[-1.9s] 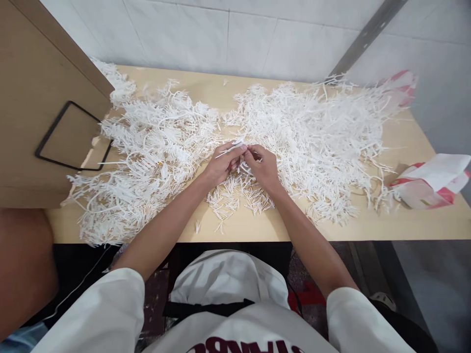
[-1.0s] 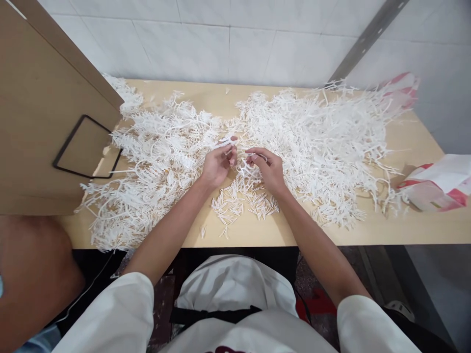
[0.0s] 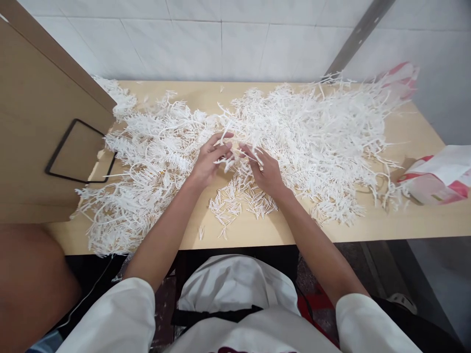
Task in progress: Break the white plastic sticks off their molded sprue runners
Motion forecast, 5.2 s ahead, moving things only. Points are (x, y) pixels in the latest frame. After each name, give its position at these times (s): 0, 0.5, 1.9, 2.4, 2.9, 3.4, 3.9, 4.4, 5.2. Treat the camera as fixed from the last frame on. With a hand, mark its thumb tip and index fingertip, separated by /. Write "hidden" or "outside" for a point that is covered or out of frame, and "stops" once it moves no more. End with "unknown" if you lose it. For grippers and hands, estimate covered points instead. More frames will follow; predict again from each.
white plastic sprue runner: (230, 154) (198, 145) (178, 131) hidden hidden hidden hidden hidden hidden
white branching plastic sprue runner: hidden hidden hidden (243, 151) (271, 158) (246, 161) (240, 155) (245, 150) (182, 108)
left hand: (231, 141)/(230, 136) (202, 123)/(205, 127) (195, 128)/(179, 115) (198, 128)/(205, 139) (223, 141)/(236, 148) (236, 141)/(251, 149) (233, 144)/(233, 144) (226, 139)/(237, 145) (195, 126)/(186, 114)
right hand: (252, 159)/(239, 150) (249, 157)/(249, 157) (237, 173)/(238, 162) (265, 146)/(262, 137) (295, 137)/(275, 131) (261, 144)/(257, 141) (260, 144)/(249, 139) (269, 139)/(274, 130) (247, 157)/(242, 154)

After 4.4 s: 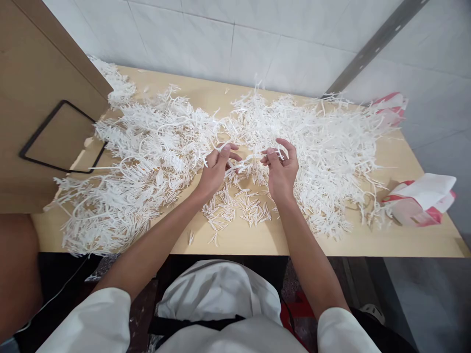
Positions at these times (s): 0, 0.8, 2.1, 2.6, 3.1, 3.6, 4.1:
white branching plastic sprue runner: (247, 157) (188, 106) hidden hidden hidden hidden hidden
white plastic sprue runner: hidden hidden (244, 179) (317, 152) (319, 156) hidden hidden
white plastic sprue runner: hidden hidden hidden (203, 133) (209, 132) (203, 143) (218, 159)
left hand: (230, 143)/(239, 150) (200, 127)/(191, 113) (235, 144)/(243, 149) (217, 153)/(212, 140) (213, 138)/(210, 130) (202, 125)/(208, 126) (221, 139)/(221, 140)
right hand: (272, 149)/(277, 139) (246, 164)/(242, 159) (252, 158)/(249, 143) (316, 149)/(328, 131) (323, 147)/(334, 142) (291, 149)/(317, 123) (283, 149)/(277, 141)

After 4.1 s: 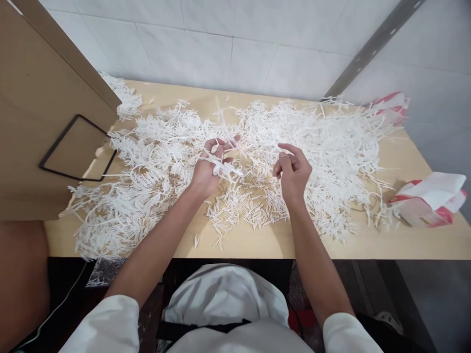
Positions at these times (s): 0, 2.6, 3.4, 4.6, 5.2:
left hand: (224, 145)/(224, 146) (211, 139)/(202, 147) (226, 159)/(227, 141) (245, 167)/(237, 145) (256, 178)/(251, 166)
right hand: (285, 152)/(279, 145) (339, 91)/(373, 52) unknown

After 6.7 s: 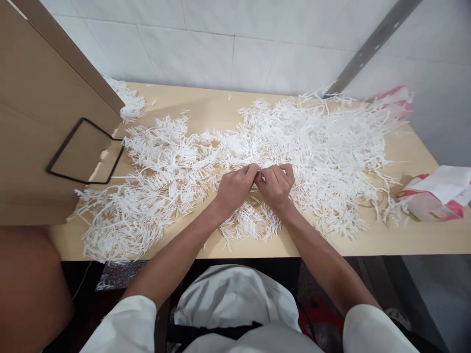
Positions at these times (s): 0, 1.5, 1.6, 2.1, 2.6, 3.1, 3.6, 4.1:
bunch of white plastic sticks on sprues: (258, 172) (249, 168) (249, 168) (236, 156) (244, 162) (232, 154) (246, 163) (231, 154)
left hand: (246, 172)/(248, 174) (252, 169)/(253, 165) (251, 169)/(252, 167) (244, 155)/(243, 154) (249, 163)/(250, 163) (242, 154)/(240, 156) (250, 163)/(250, 163) (240, 152)/(237, 155)
right hand: (259, 172)/(261, 183) (256, 167)/(253, 168) (257, 166)/(255, 171) (253, 171)/(250, 161) (251, 168)/(248, 166) (248, 173)/(248, 176) (248, 171)/(247, 170) (250, 177)/(247, 179)

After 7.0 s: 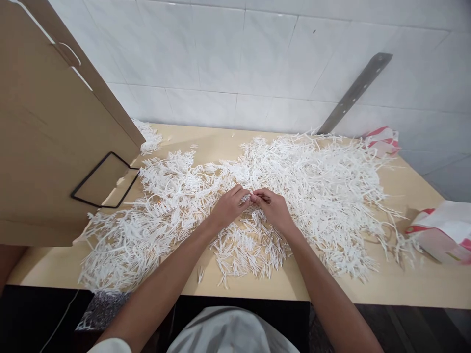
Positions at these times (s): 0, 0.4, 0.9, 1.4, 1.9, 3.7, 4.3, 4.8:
bunch of white plastic sticks on sprues: (247, 198) (238, 190) (245, 193) (243, 194) (239, 191) (236, 186) stops
left hand: (249, 198)/(250, 196) (245, 190)/(245, 191) (248, 194)/(249, 189) (248, 194)/(246, 197) (247, 189)/(241, 195) (242, 187)/(240, 190) stops
right hand: (252, 196)/(250, 195) (257, 202)/(250, 199) (253, 196)/(251, 185) (252, 197)/(250, 197) (256, 205)/(250, 204) unknown

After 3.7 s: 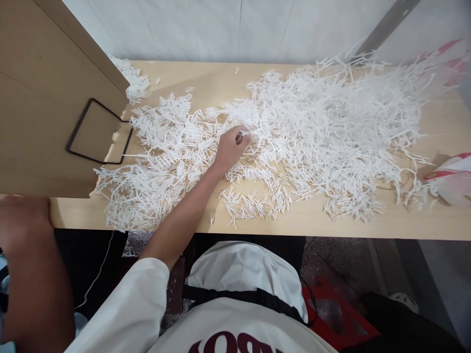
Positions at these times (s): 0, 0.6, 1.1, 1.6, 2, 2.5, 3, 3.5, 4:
bunch of white plastic sticks on sprues: (242, 135) (242, 136) (243, 137) (246, 138) (245, 139) (244, 139) (250, 140) (249, 138) (254, 144)
left hand: (249, 135)/(247, 139) (249, 136)/(247, 139) (249, 136)/(247, 139) (254, 138)/(254, 137) (252, 139)/(254, 138) (247, 138)/(243, 141) (251, 141)/(253, 142) (254, 139)/(255, 141) (259, 145)/(255, 149)

